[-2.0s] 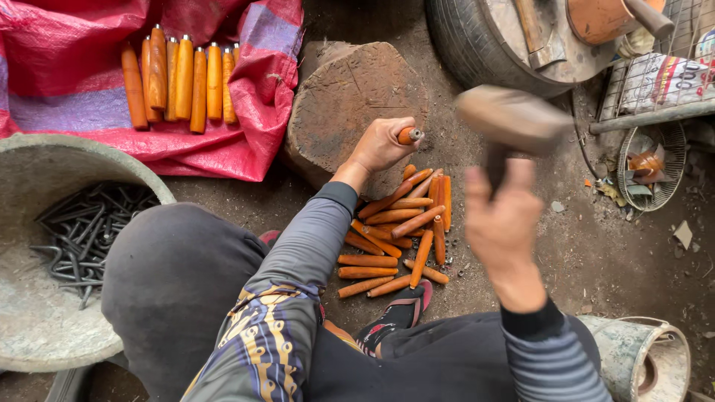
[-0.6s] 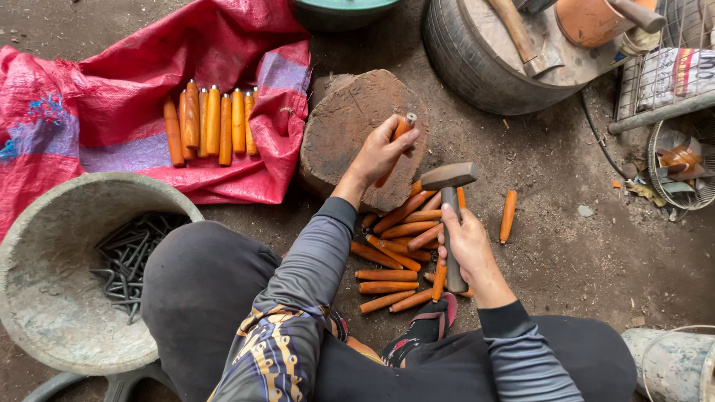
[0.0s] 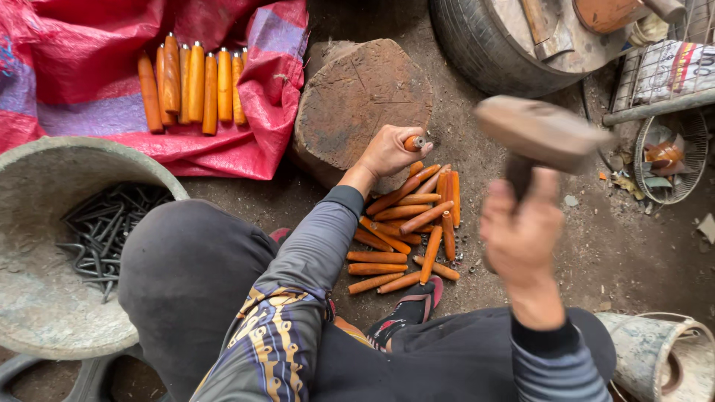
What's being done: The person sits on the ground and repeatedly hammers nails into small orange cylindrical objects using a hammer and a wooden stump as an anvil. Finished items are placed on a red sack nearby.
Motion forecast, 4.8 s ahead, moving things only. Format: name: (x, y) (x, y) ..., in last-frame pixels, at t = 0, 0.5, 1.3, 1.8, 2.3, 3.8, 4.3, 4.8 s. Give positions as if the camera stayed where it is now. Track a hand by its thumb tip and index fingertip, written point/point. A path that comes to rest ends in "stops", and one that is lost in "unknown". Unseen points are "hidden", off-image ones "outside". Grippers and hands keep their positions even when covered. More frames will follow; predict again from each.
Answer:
short sledge hammer: (527, 156) (535, 137) (405, 151) (409, 157) stops
orange wooden handle: (411, 143) (409, 145) (280, 39) (252, 69) (277, 83) (276, 93) stops
brown wooden handle: (427, 217) (427, 217) (427, 217) (427, 217) (427, 217) (412, 203) (437, 226) (410, 221)
left hand: (431, 147)/(414, 146) (428, 147)/(409, 147) (297, 57)/(280, 53) (261, 83)/(237, 69) (286, 83)/(269, 91) (451, 216)/(441, 201) (457, 244)/(462, 214) (446, 248)/(447, 227)
right hand: (486, 178)/(500, 166) (493, 164)/(503, 167) (398, 148)/(395, 162) (454, 214)/(458, 218) (436, 245)/(435, 250) (463, 255)/(465, 257) (496, 243)/(498, 229) (489, 248)/(493, 235)

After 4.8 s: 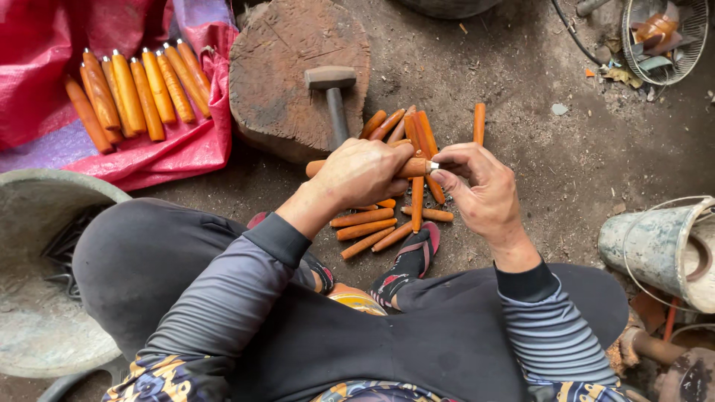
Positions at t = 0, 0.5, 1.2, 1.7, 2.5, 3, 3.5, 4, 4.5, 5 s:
short sledge hammer: (334, 98) (334, 98) (354, 98) (319, 92) (324, 70) (323, 90) (319, 87) (313, 90) (318, 65) (386, 96)
brown wooden handle: (374, 169) (384, 155) (326, 95) (332, 89) (336, 94) (335, 95) (337, 92) (336, 92) (337, 83) (333, 70)
small metal ferrule ring: (432, 166) (395, 150) (313, 85) (318, 84) (324, 92) hidden hidden hidden (324, 80) (318, 49)
left hand: (402, 185)/(398, 163) (390, 167)/(388, 144) (335, 95)/(324, 97) (338, 92)/(325, 91) (343, 97)/(328, 99) (338, 94)/(333, 80) (339, 96)/(332, 82) (338, 91)/(327, 86) (340, 88)/(331, 82) (337, 73)/(317, 70)
right hand: (436, 171)/(439, 157) (399, 151)/(401, 133) (353, 114)/(356, 119) (340, 126)/(347, 84) (342, 104)/(352, 66) (336, 117)/(349, 91) (334, 116)/(350, 85) (329, 110)/(347, 83) (326, 95)/(351, 66) (384, 124)/(400, 112)

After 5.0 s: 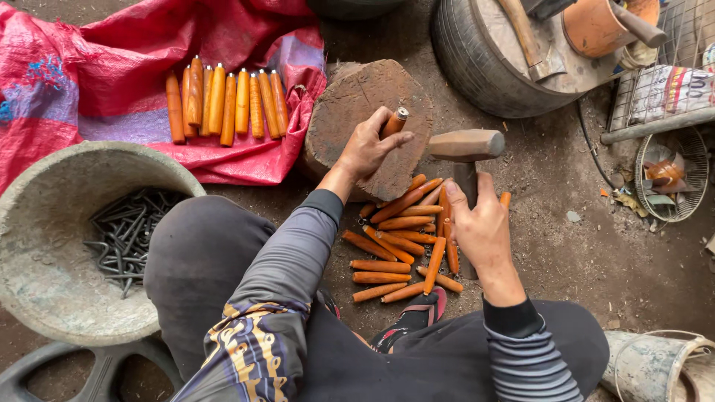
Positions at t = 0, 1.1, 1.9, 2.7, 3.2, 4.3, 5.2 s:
short sledge hammer: (465, 165) (479, 104) (424, 125) (450, 198) (429, 203) (386, 160) (386, 160)
brown wooden handle: (390, 131) (392, 128) (390, 132) (389, 145) (397, 148) (269, 96) (269, 96)
orange wooden handle: (433, 266) (433, 266) (433, 266) (433, 266) hidden (422, 271) (412, 245)
small metal ferrule ring: (402, 113) (402, 123) hidden (409, 109) (416, 107) hidden (259, 63)
left hand: (411, 135)/(394, 127) (411, 130)/(397, 130) (409, 134)/(400, 129) (417, 127)/(400, 118) (412, 118)/(421, 120) (268, 58)/(229, 36) (399, 269)/(431, 254)
right hand: (450, 186)/(461, 181) (457, 137)/(474, 131) (419, 140)/(437, 141) (440, 205)/(440, 216) (419, 201)/(418, 212) (428, 259)/(426, 266) (409, 250)/(400, 251)

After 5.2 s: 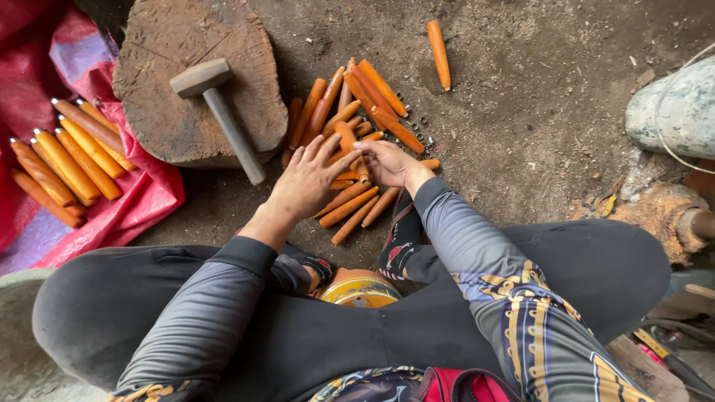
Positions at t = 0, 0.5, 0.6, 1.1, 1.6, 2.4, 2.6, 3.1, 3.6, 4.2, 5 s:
short sledge hammer: (217, 104) (217, 104) (217, 104) (217, 104) (217, 104) (217, 104) (217, 104) (217, 104) (254, 82) (149, 131) (136, 89)
orange wooden handle: (347, 145) (347, 134) (348, 134) (333, 126) (327, 128) (270, 170) (264, 175) (122, 117) (121, 108) (173, 111) (170, 108)
dark orange wooden handle: (398, 130) (379, 127) (371, 142) (370, 169) stops
small metal ferrule ring: hidden hidden hidden hidden (408, 118) (326, 142) (317, 146) (149, 65) (150, 70) (174, 71) (203, 73)
left hand: (338, 190)/(359, 151) (352, 152)/(340, 125) (352, 155)/(339, 132) (337, 146)/(321, 135) (334, 146)/(319, 126) (317, 163)/(297, 137) (313, 166)/(293, 141) (188, 79)/(176, 81) (167, 63)/(174, 81) (214, 77)/(205, 83) (208, 68)/(201, 80)
right hand: (358, 144)/(352, 151) (386, 146)/(395, 126) (370, 155)/(377, 140) (406, 138)/(409, 135) (398, 116)/(406, 113) (331, 151)/(326, 130) (320, 152)/(315, 132) (265, 108)/(273, 89) (263, 91)/(270, 93) (185, 145)/(197, 111) (196, 125)/(219, 104)

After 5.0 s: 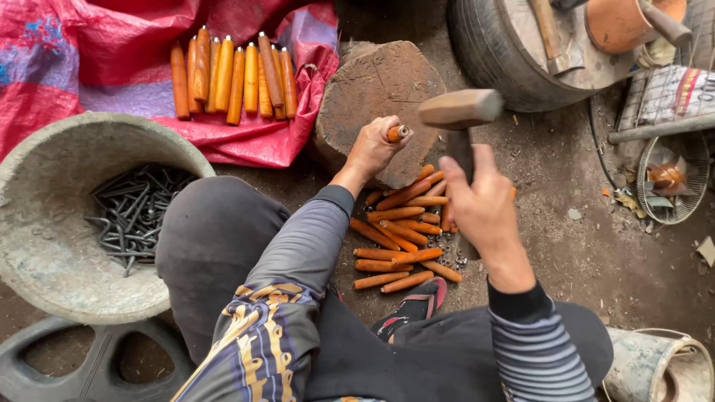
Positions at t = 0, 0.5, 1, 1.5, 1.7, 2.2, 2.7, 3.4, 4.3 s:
short sledge hammer: (459, 131) (444, 131) (449, 154) (448, 218) (442, 215) (403, 160) (432, 173) stops
orange wooden handle: (394, 134) (395, 130) (393, 124) (404, 149) (398, 149) (289, 70) (242, 63) hidden (270, 77)
light orange wooden handle: (441, 269) (441, 269) (441, 269) (441, 269) (441, 269) (441, 269) (441, 269) (463, 286) (483, 195)
small metal ferrule ring: (403, 131) (402, 126) (398, 119) (424, 108) (409, 102) (282, 48) (234, 39) hidden (264, 42)
left hand: (411, 132)/(396, 132) (411, 134)/(396, 131) (411, 130)/(399, 127) (425, 129)/(419, 129) (406, 115)/(410, 123) (300, 72)/(280, 55) (271, 101)/(251, 59) (301, 68)/(286, 27) (452, 196)/(443, 188)
right hand: (448, 164)/(458, 164) (438, 162)/(451, 161) (438, 184)/(444, 184) (434, 226)/(432, 235) (428, 220)/(426, 225) (395, 170)/(404, 162) (459, 260)/(455, 264) (440, 263)/(439, 266) (474, 245)/(469, 244)

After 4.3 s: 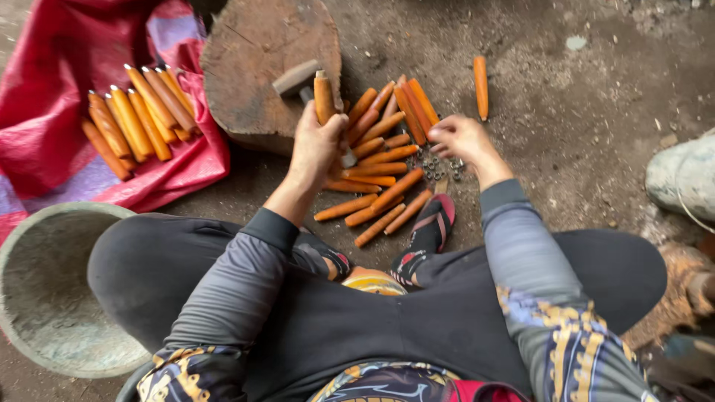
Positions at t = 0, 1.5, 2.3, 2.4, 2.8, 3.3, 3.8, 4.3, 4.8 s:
short sledge hammer: (304, 89) (304, 89) (304, 89) (304, 89) (315, 101) (262, 81) (233, 79) (233, 91) (278, 101)
light orange wooden handle: (326, 114) (330, 164) (246, 104) (217, 101) (222, 108) (237, 112) (241, 107) (240, 111) (240, 100)
small metal ferrule ring: hidden (391, 141) (294, 70) (253, 68) (267, 84) (294, 86) (303, 79) (302, 80) (297, 66)
left hand: (349, 114)/(341, 109) (377, 164)/(379, 123) (310, 88)/(303, 81) (283, 77)/(274, 79) (284, 79)/(276, 98) (305, 81)/(293, 89) (312, 85)/(297, 87) (309, 80)/(297, 85) (312, 71)/(295, 68)
right hand: (436, 138)/(433, 138) (396, 149)/(395, 130) (364, 117)/(367, 95) (345, 117)/(354, 104) (328, 109)/(340, 119) (329, 108)/(335, 64) (306, 106)/(318, 69) (298, 105)/(310, 73) (327, 118)/(339, 100)

